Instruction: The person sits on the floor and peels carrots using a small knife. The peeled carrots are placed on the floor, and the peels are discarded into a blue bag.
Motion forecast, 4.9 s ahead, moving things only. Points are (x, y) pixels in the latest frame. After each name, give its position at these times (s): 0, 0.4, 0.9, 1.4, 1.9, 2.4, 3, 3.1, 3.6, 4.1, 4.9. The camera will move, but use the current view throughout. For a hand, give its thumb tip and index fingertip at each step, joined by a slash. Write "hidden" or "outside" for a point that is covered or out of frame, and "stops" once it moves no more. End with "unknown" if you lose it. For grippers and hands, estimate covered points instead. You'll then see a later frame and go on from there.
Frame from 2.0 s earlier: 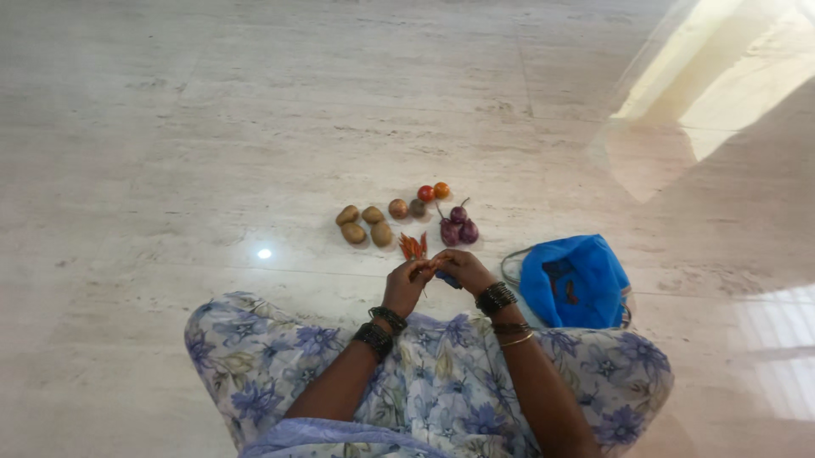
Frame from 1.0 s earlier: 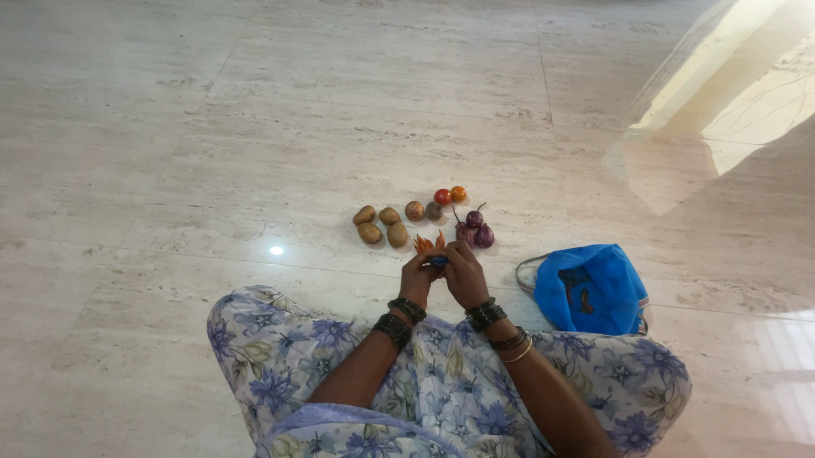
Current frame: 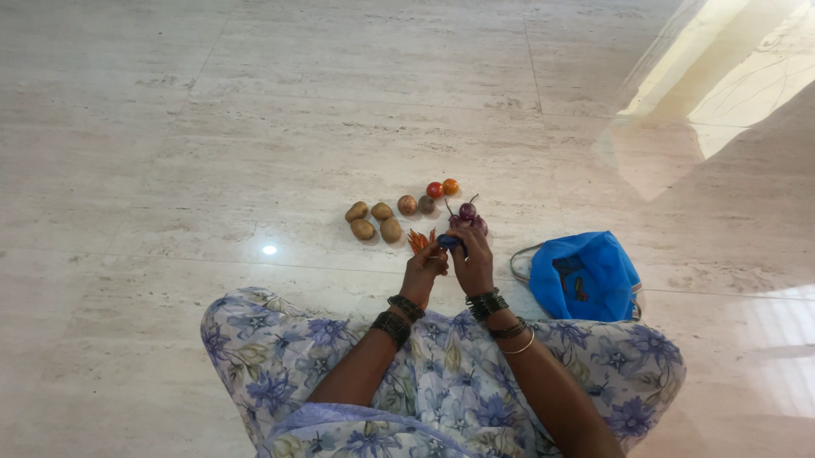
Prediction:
red-orange chili pepper: (437, 252) (436, 252) (435, 232) (435, 229) (441, 253) (458, 252) (452, 249) (442, 250) (444, 248) (442, 243) (440, 250)
small dark blue cloth: (448, 242) (447, 240) (435, 248) (434, 250) (451, 243) (469, 235) (463, 234) (451, 241) (460, 235) (440, 245) (442, 246)
left hand: (444, 260)/(446, 243) (443, 258)/(445, 246) (434, 254)/(435, 233) (436, 255)/(433, 231) (444, 257)/(445, 236) (453, 268)/(456, 241) (445, 262)/(450, 243) (440, 259)/(444, 239) (443, 256)/(448, 244) (434, 251)/(429, 248) (437, 254)/(431, 244)
right hand: (457, 245)/(450, 232) (455, 244)/(450, 231) (446, 251)/(439, 238) (446, 253)/(438, 240) (460, 247)/(456, 233) (471, 242)/(470, 226) (465, 241)/(466, 228) (458, 246)/(455, 231) (463, 241)/(462, 228) (436, 262)/(431, 245) (442, 248)/(441, 243)

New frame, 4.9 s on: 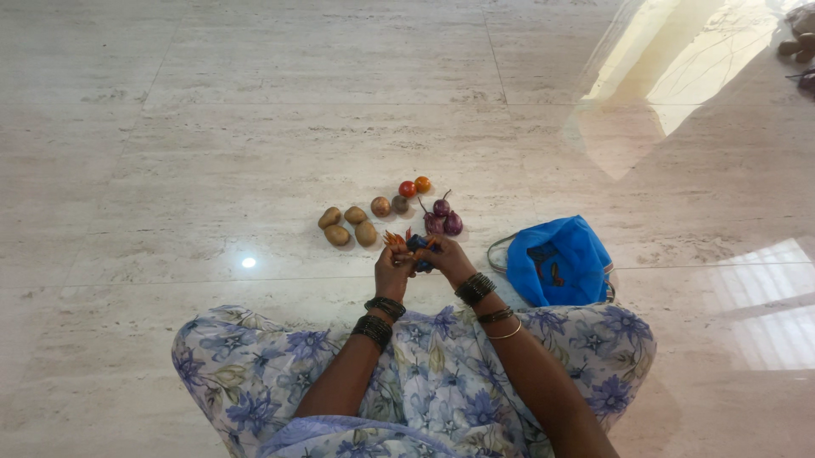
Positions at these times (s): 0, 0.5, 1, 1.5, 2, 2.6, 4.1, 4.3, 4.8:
red-orange chili pepper: (418, 253) (429, 248) (423, 251) (419, 235) (416, 236) (421, 253) (416, 235) (423, 250) (420, 235)
small dark blue cloth: (419, 249) (446, 234) (438, 239) (414, 253) (413, 248) (419, 242) (410, 249) (426, 237) (408, 251)
left hand: (415, 257)/(409, 248) (423, 257)/(420, 249) (423, 256)/(418, 252) (414, 255)/(414, 242) (417, 255)/(417, 236) (423, 252)/(425, 236) (412, 252)/(417, 240) (423, 252)/(430, 244) (414, 258)/(412, 237)
right hand: (420, 251)/(418, 246) (442, 234)/(443, 228) (434, 244)/(434, 235) (429, 251)/(419, 240) (428, 251)/(418, 239) (432, 246)/(426, 234) (421, 253)/(415, 241) (437, 240)/(432, 229) (418, 254)/(413, 244)

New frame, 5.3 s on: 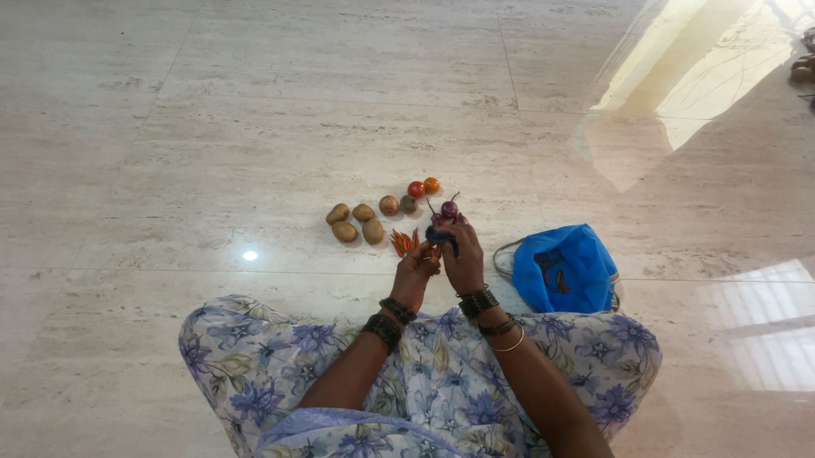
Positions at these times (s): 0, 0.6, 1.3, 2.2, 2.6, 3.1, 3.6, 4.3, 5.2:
red-orange chili pepper: (436, 249) (440, 253) (442, 251) (422, 233) (438, 252) (432, 241) (417, 233) (418, 232) (436, 253)
small dark blue cloth: (439, 237) (450, 232) (452, 230) (419, 249) (441, 237) (429, 244) (414, 250) (425, 239) (438, 238)
left hand: (436, 262)/(434, 239) (439, 263)/(441, 242) (441, 262)/(443, 241) (422, 256)/(422, 232) (435, 261)/(437, 246) (433, 257)/(434, 246) (418, 257)/(416, 234) (421, 252)/(417, 226) (436, 256)/(434, 234)
right hand: (447, 243)/(443, 229) (455, 238)/(453, 226) (457, 237)/(454, 223) (432, 251)/(424, 238) (452, 241)/(446, 227) (443, 248)/(436, 233) (428, 254)/(420, 240) (437, 247)/(429, 235) (445, 242)/(439, 229)

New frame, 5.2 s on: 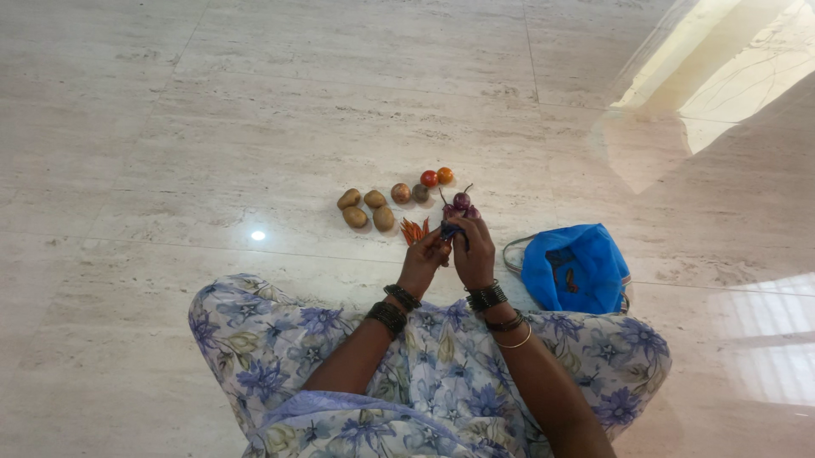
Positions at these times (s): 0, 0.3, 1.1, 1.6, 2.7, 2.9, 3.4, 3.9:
red-orange chili pepper: (447, 246) (446, 244) (449, 244) (431, 243) (423, 227) (433, 242) (431, 226) (444, 232)
small dark blue cloth: (451, 230) (453, 229) (456, 226) (440, 233) (424, 245) (441, 233) (429, 241) (446, 231)
left hand: (447, 249)/(446, 227) (447, 251)/(445, 231) (448, 253)/(450, 236) (442, 247)/(443, 231) (426, 241)/(421, 218) (442, 250)/(439, 226) (432, 247)/(432, 222) (440, 244)/(427, 226)
right hand: (457, 235)/(452, 221) (460, 233)/(454, 220) (463, 231)/(458, 219) (451, 236)/(445, 224) (437, 246)/(430, 235) (452, 237)/(445, 225) (443, 243)/(436, 231) (447, 243)/(445, 220)

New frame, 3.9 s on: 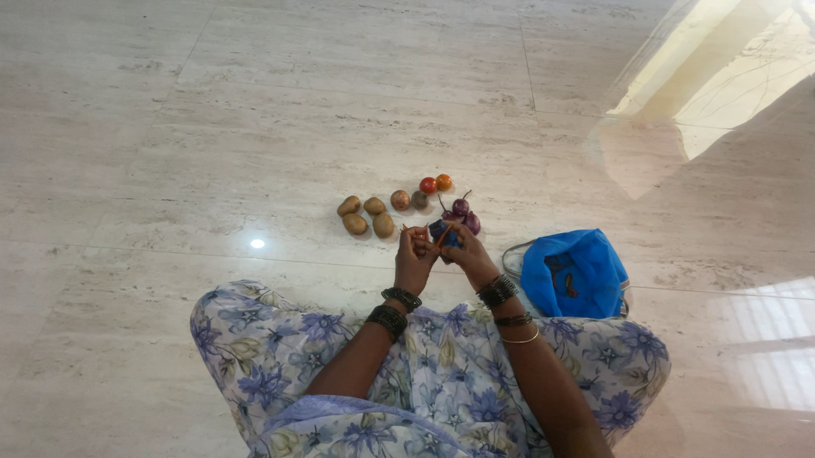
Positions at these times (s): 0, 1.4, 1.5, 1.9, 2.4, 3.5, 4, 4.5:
small dark blue cloth: (444, 235) (459, 237) (467, 235) (473, 230) (458, 229) (438, 245) (451, 238) (452, 238)
left hand: (439, 248)/(426, 230) (440, 251)/(441, 252) (441, 251)/(442, 252) (431, 251)/(432, 246) (442, 255)/(448, 243) (432, 250)/(437, 241) (444, 262)/(445, 249) (443, 264)/(445, 244)
right hand: (446, 247)/(444, 225) (445, 242)/(450, 235) (455, 237)/(459, 230) (475, 230)/(474, 216) (466, 235)/(458, 222) (447, 245)/(437, 237) (462, 243)/(452, 230) (463, 240)/(455, 228)

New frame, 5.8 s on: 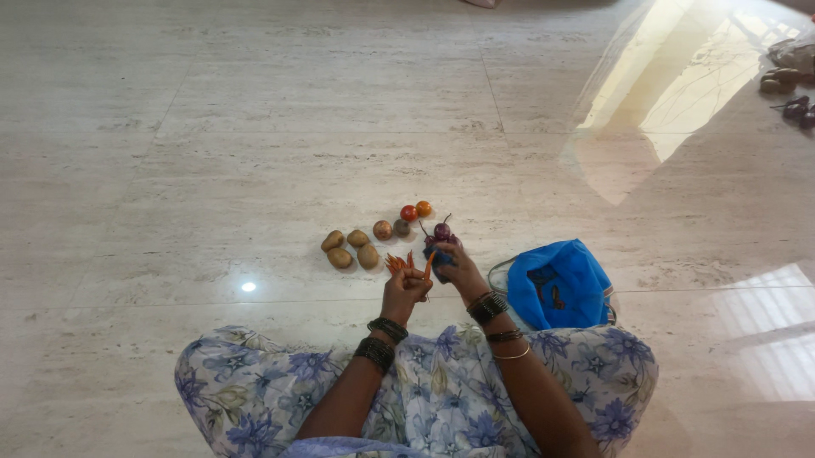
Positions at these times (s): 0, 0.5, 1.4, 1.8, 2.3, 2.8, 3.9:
red-orange chili pepper: (429, 265) (438, 268) (416, 256) (416, 272) (435, 266) stops
small dark blue cloth: (442, 261) (455, 249) (409, 272) (421, 262) (456, 246) (428, 271) (441, 269)
right hand: (439, 266)/(436, 245) (450, 251)/(452, 242) (424, 276)/(413, 264) (434, 264)/(425, 251) (460, 250)/(457, 237) (427, 271)/(427, 254) (428, 270)/(431, 273)

